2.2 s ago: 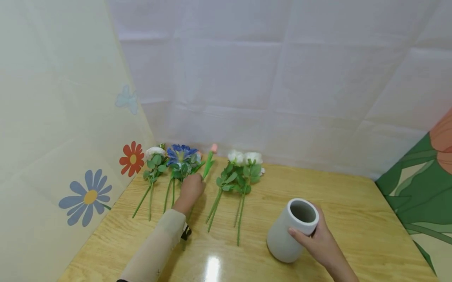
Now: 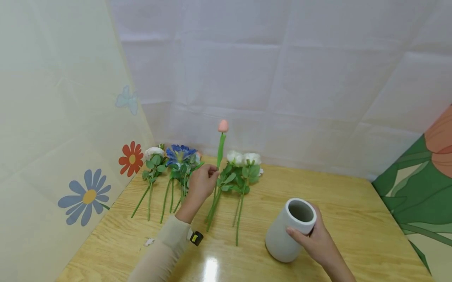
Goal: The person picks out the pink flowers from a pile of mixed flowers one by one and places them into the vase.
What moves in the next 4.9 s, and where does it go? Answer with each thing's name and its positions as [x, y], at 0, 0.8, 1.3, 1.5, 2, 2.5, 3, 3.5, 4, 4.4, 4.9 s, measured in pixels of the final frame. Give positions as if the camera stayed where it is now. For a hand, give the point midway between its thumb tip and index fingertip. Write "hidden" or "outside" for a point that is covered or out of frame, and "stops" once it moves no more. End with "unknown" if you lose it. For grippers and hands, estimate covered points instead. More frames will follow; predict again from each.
pink tulip: [218, 167] [226, 166] [234, 165] [235, 165] [242, 164] [249, 159] [255, 154] [257, 146] [264, 140] [269, 140] [279, 148]
left hand: [228, 170] [237, 171] [244, 172] [246, 171] [253, 170] [260, 166] [267, 161] [271, 154] [279, 148] [284, 148] [293, 156]

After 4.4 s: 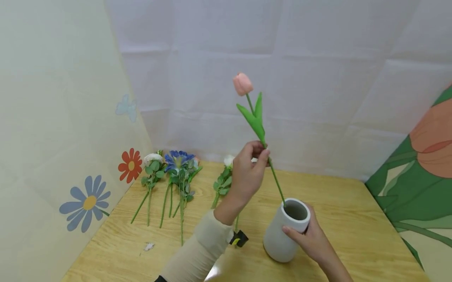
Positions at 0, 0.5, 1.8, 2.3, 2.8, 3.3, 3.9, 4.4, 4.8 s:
pink tulip: [263, 142] [273, 150] [291, 179] [292, 190] [290, 194] [284, 202] stops
left hand: [278, 149] [286, 157] [300, 188] [301, 197] [299, 199] [301, 205] [298, 206] [301, 206] [302, 207]

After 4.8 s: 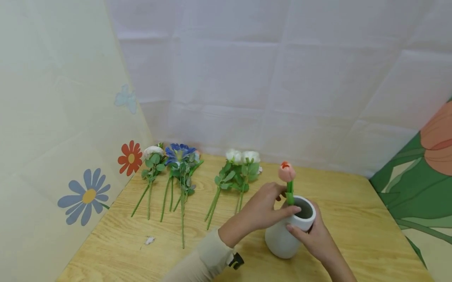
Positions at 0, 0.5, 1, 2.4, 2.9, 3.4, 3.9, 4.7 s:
left hand: [307, 205] [297, 204] [272, 199] [216, 193] [201, 188] [192, 188] [189, 189] [190, 193]

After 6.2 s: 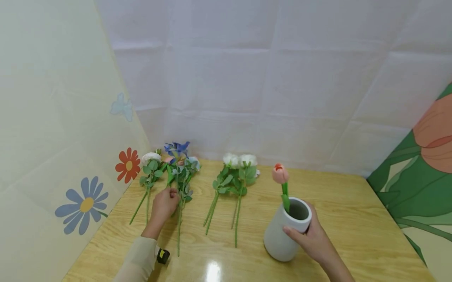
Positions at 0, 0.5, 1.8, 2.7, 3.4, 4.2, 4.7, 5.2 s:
large dark blue flower: [177, 170] [184, 166] [221, 172] [233, 178] [234, 182] stops
left hand: [186, 194] [193, 192] [229, 197] [238, 201] [238, 207] [237, 205] [226, 199] [213, 198]

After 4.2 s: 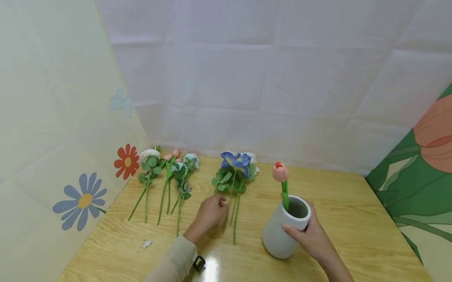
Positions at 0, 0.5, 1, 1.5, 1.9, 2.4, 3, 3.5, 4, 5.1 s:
pale blue flower and eucalyptus bunch: [182, 184] [182, 184] [182, 184] [182, 184] [182, 184] [182, 184] [182, 185] [181, 185] [182, 184] [195, 180]
left hand: [236, 203] [225, 197] [212, 196] [202, 197] [196, 199] [192, 203] [189, 204] [186, 203] [186, 202] [200, 199]

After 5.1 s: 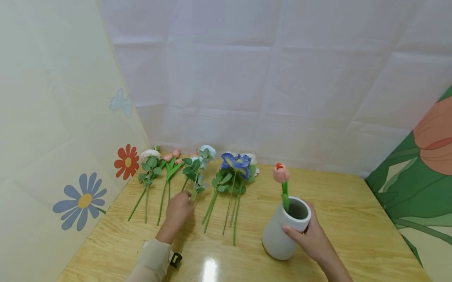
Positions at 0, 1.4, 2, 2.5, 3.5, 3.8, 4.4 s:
pale blue flower and eucalyptus bunch: [195, 181] [208, 183] stops
left hand: [200, 199] [210, 198] [212, 200] [212, 199] [203, 194] [200, 192] [194, 190]

